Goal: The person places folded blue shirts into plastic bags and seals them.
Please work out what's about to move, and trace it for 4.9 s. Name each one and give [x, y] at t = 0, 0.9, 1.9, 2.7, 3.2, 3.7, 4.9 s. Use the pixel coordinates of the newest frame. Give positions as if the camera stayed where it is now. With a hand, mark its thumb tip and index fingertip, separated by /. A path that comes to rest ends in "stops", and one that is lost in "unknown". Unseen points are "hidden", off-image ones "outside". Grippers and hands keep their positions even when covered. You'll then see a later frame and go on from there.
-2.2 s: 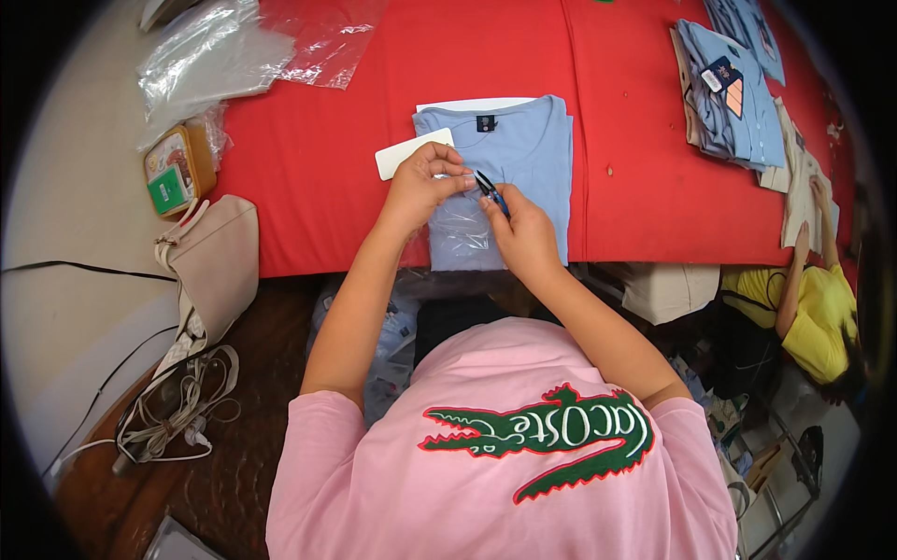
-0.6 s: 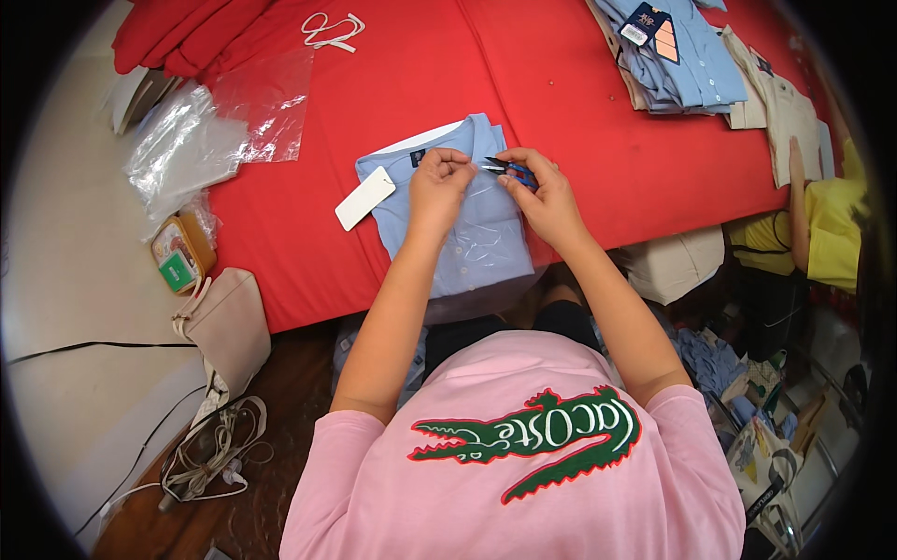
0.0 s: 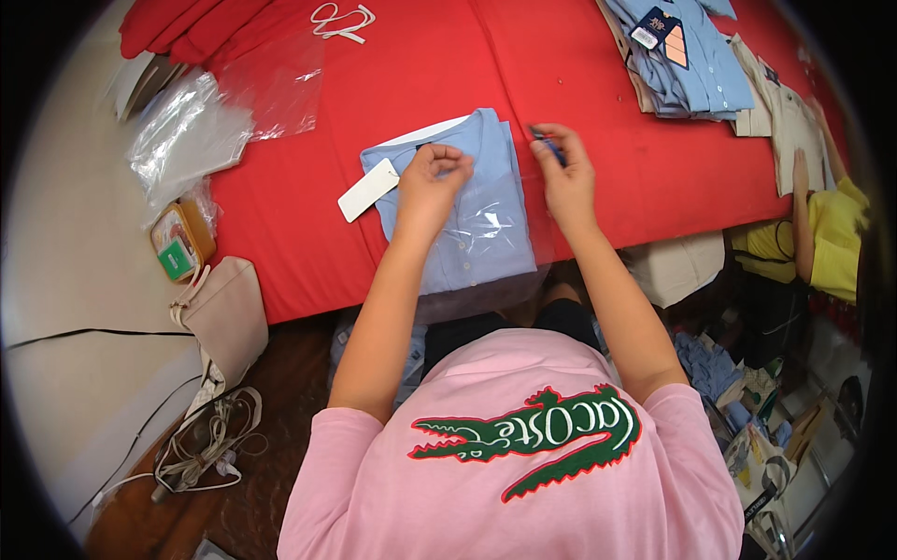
blue thread snips: [551, 146] [444, 195] [442, 216] [475, 179] [553, 254] [561, 272] hidden
clear plastic bag: [479, 245] [455, 270] [450, 278] [460, 280] [502, 300] [519, 295] [533, 279]
left hand: [473, 176]/[462, 164] [450, 213]/[427, 209] [421, 217]/[424, 209] [439, 234]/[442, 226] [480, 324]/[478, 305] [489, 269]/[495, 270] [489, 250]/[484, 252]
right hand: [536, 146]/[541, 134] [438, 208]/[443, 193] [435, 228]/[446, 221] [476, 189]/[471, 196] [547, 264]/[554, 236] [554, 284]/[556, 263] [540, 273]/[544, 270]

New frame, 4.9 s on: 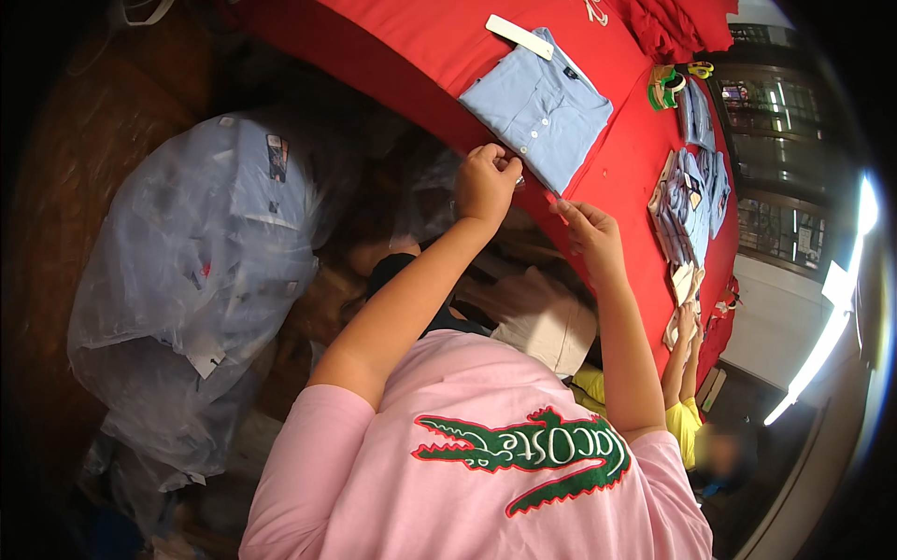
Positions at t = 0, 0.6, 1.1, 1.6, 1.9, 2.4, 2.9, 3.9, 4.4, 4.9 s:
clear plastic bag: [530, 213] [510, 214] [472, 230] [510, 197] [500, 196] [555, 192] [577, 180] [522, 196] [535, 194] [507, 206]
left hand: [517, 161]/[505, 161] [494, 188]/[486, 184] [447, 231]/[452, 197] [464, 162]/[474, 139] [470, 151]/[461, 161] [528, 125]/[519, 138] [560, 137]/[555, 149] [499, 123]/[494, 139] [509, 143]/[500, 155] [475, 169]/[454, 189]
right hand: [564, 203]/[554, 210] [535, 173]/[525, 188] [607, 224]/[626, 215] [551, 224]/[547, 220] [553, 192]/[540, 191] [583, 213]/[589, 197] [599, 189]/[611, 180] [546, 234]/[544, 228] [588, 209]/[582, 210] [562, 203]/[548, 214]

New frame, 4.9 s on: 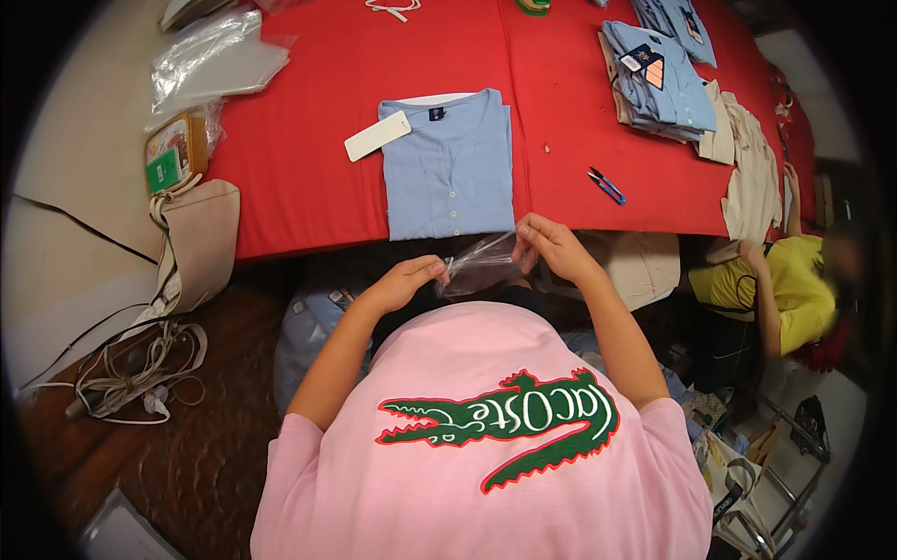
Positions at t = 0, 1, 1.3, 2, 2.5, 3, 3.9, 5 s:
clear plastic bag: [484, 266] [467, 250] [463, 244] [460, 270] [454, 267] [461, 254] [449, 237] [456, 232]
folded light blue shirt: [448, 167] [448, 167] [448, 167] [451, 194] [451, 193] [455, 189] [445, 193] [451, 186]
left hand: [442, 263]/[444, 281] [425, 245]/[426, 242] [398, 232]/[395, 231] [402, 266]/[399, 266] [390, 236]/[385, 235] [401, 210]/[396, 207] [396, 209]/[391, 205] [396, 190]/[393, 189]
right hand: [522, 225]/[519, 240] [505, 193]/[496, 189] [498, 202]/[496, 195] [503, 234]/[502, 229] [505, 230]/[514, 222] [525, 212]/[527, 211] [396, 159]/[384, 149] [509, 187]/[510, 181]

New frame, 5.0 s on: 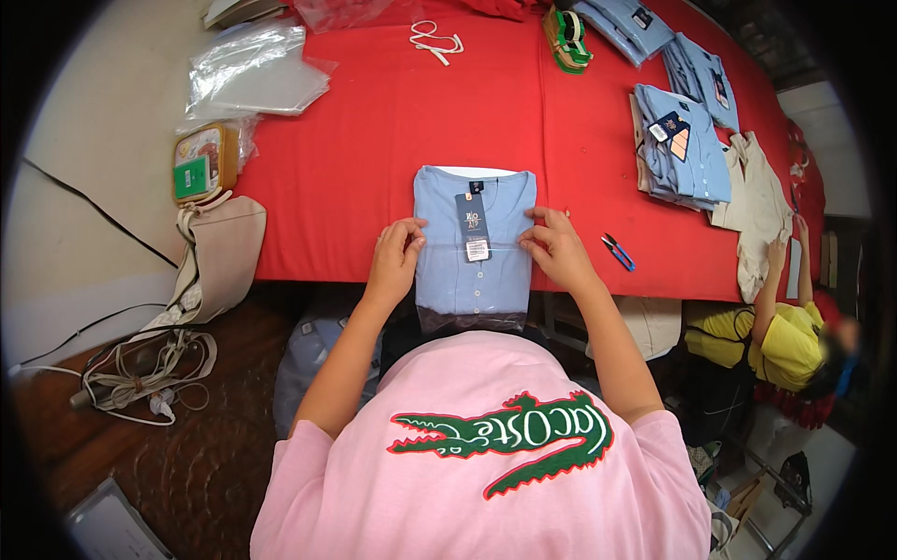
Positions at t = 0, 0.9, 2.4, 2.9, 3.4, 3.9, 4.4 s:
clear plastic bag: [472, 284] [475, 244] [469, 175] [468, 171] [472, 168] [472, 185] [476, 194]
folded light blue shirt: [474, 241] [475, 234] [467, 152] [466, 152] [468, 154] [470, 169] [476, 179]
left hand: [421, 238]/[418, 236] [423, 185]/[418, 182] [411, 283]/[406, 275] [470, 231]/[483, 198] [480, 232]/[478, 225] [461, 167]/[459, 145] [457, 153]/[463, 126]
right hand: [527, 246]/[529, 241] [522, 188]/[524, 188] [541, 277]/[528, 256] [500, 234]/[500, 204] [452, 215]/[446, 179] [420, 199]/[417, 160] [474, 250]/[486, 206]

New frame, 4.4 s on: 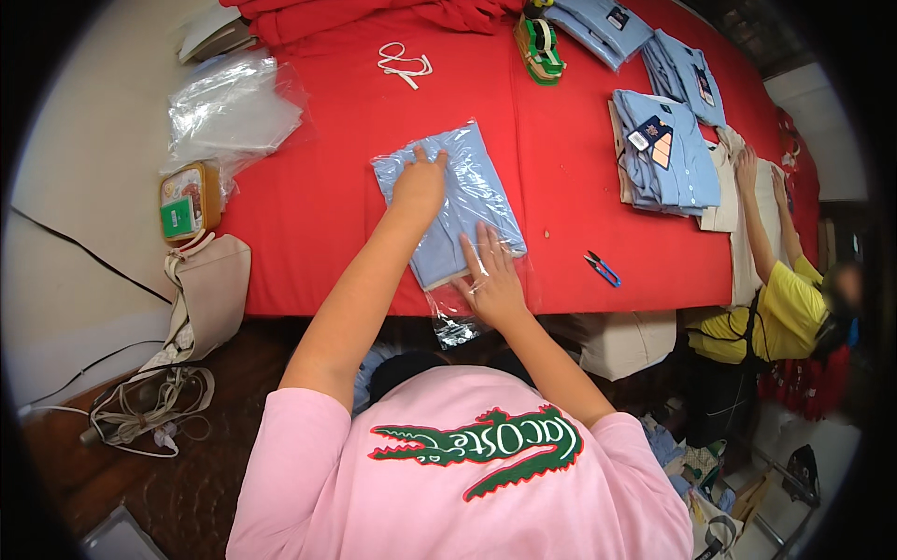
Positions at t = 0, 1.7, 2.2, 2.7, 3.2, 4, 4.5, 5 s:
left hand: [434, 179]/[438, 150] [500, 326]/[512, 325] [497, 324]/[510, 322] [492, 320]/[505, 317] [494, 317]/[508, 316] [500, 302]/[509, 307] [498, 327]/[507, 329] [471, 283]/[482, 249]
right hand: [455, 278]/[464, 234] [524, 328]/[517, 320] [517, 325]/[513, 319] [521, 325]/[513, 322] [527, 333]/[515, 319] [537, 360]/[533, 355] [512, 308]/[487, 289] [506, 312]/[487, 295]

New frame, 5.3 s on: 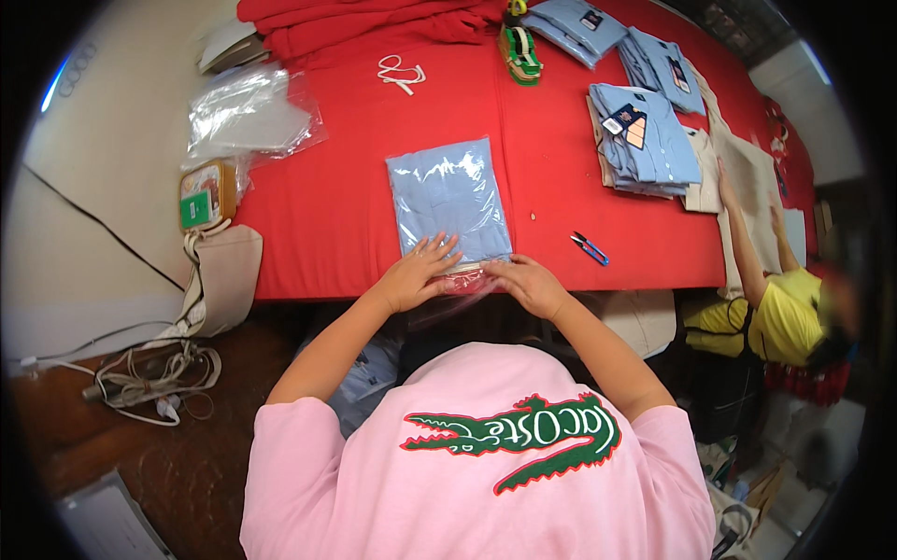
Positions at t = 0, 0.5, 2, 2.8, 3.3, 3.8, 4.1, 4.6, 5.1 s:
clear plastic bag: [450, 213] [437, 214] [432, 206] [438, 196] [504, 209] outside [579, 27] stops
folded light blue shirt: [448, 203] [439, 211] [432, 209] [437, 198] [501, 211] outside [578, 28] stops
left hand: [451, 288]/[462, 253] [427, 269]/[430, 262] [449, 216]/[448, 180] [411, 263]/[415, 236] [431, 183]/[424, 146] [473, 204]/[462, 192] [457, 252]/[445, 245] [450, 234]/[445, 228] [444, 241]/[444, 234]
right hand: [502, 280]/[489, 265] [499, 220]/[487, 233] [463, 253]/[454, 215] [458, 245]/[450, 232] [535, 248]/[528, 236] [599, 25]/[597, 25] [581, 45]/[586, 51] [668, 149]/[683, 158] [658, 167]/[661, 183]

